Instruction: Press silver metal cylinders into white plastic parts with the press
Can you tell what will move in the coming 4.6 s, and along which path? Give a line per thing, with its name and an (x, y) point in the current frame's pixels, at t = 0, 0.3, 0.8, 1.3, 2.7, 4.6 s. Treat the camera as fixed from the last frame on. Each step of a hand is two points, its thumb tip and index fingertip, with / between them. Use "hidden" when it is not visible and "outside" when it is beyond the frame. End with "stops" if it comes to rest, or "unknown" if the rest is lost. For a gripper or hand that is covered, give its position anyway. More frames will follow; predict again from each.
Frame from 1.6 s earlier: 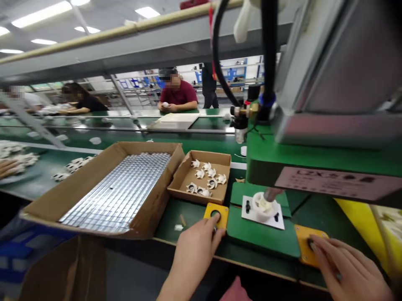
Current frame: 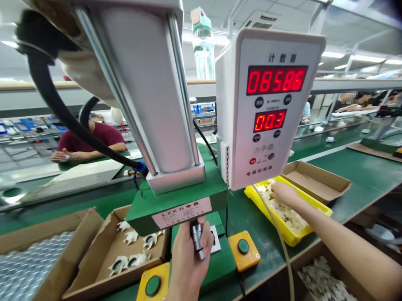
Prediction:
stack of silver metal cylinders: (198, 239) (195, 252) (175, 270) (155, 287) hidden (194, 225)
white plastic part: hidden hidden (249, 198) (199, 238) (202, 238) hidden
left hand: (196, 214)/(198, 220) (194, 219)/(201, 228) unknown
right hand: (269, 191)/(272, 190) (270, 193)/(274, 192) (252, 204)/(253, 202) (207, 244)/(203, 239) (253, 258)/(245, 248) (284, 203)/(289, 209)

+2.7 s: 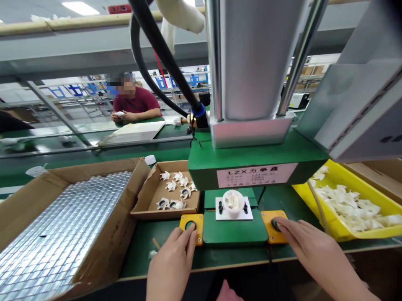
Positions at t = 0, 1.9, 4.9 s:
stack of silver metal cylinders: hidden (232, 189) (192, 229)
left hand: (199, 238)/(198, 229) (243, 183)/(241, 193) (197, 210)/(192, 204)
right hand: (285, 233)/(277, 222) (333, 192)/(338, 200) (261, 210)/(257, 197)

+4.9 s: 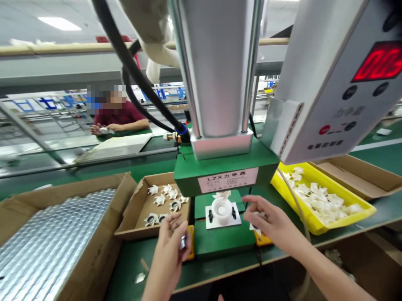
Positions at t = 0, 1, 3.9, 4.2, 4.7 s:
white plastic part: (222, 196) (178, 209) hidden hidden hidden
white plastic part: hidden hidden (306, 172) (256, 202) (217, 207)
left hand: (187, 221)/(182, 216) (195, 227)/(202, 229) (215, 218)/(210, 211) (215, 222)/(213, 213) (214, 225)/(215, 215)
right hand: (247, 214)/(243, 202) (175, 201)/(174, 192) (303, 170)/(290, 167) (254, 197)/(244, 194) (219, 202)/(216, 199)

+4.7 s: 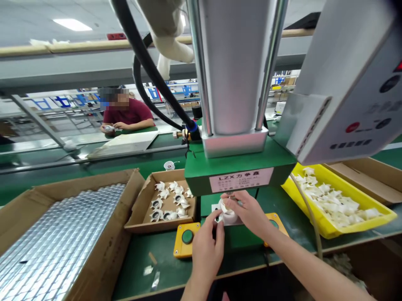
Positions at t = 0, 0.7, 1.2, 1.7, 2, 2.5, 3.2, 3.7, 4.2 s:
stack of silver metal cylinders: hidden hidden hidden (179, 270) (224, 267) (222, 222) (218, 198) hidden hidden
white plastic part: (225, 206) (229, 203) (229, 203) (229, 203) (228, 195) (313, 190) hidden hidden hidden
left hand: (220, 223)/(221, 213) (211, 228)/(212, 219) (188, 248)/(189, 242) (186, 236)/(193, 233) (226, 244)/(222, 233) (232, 216)/(224, 198) (231, 193)/(228, 199) (218, 222)/(215, 208) (203, 225)/(203, 221)
right hand: (226, 200)/(222, 197) (253, 216)/(249, 201) (274, 233)/(271, 227) (257, 225)/(255, 206) (217, 190)/(216, 188) (300, 182)/(297, 186) (314, 176)/(315, 181) (236, 200)/(234, 204) (247, 202)/(236, 195)

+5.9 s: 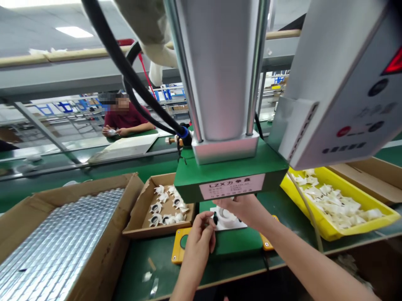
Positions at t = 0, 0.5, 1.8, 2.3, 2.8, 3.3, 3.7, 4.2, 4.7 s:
white plastic part: (253, 208) (281, 205) hidden hidden hidden hidden hidden hidden hidden
white plastic part: hidden hidden hidden (225, 207) (224, 209) (226, 211) (226, 211) (256, 212) (206, 228)
left hand: (213, 223)/(212, 215) (213, 222)/(208, 211) (204, 208)/(200, 202) (205, 230)/(209, 224) (207, 232)/(212, 225) (186, 251)/(187, 239) (186, 250)/(188, 242) (161, 240)/(151, 232) (161, 243)/(161, 235)
right hand: (215, 200)/(216, 199) (285, 189)/(275, 197) (310, 165)/(311, 166) (236, 210)/(233, 214) (232, 212)/(233, 217) (278, 241)/(264, 225) (280, 249)/(267, 239) (238, 212)/(242, 207) (191, 237)/(191, 224)

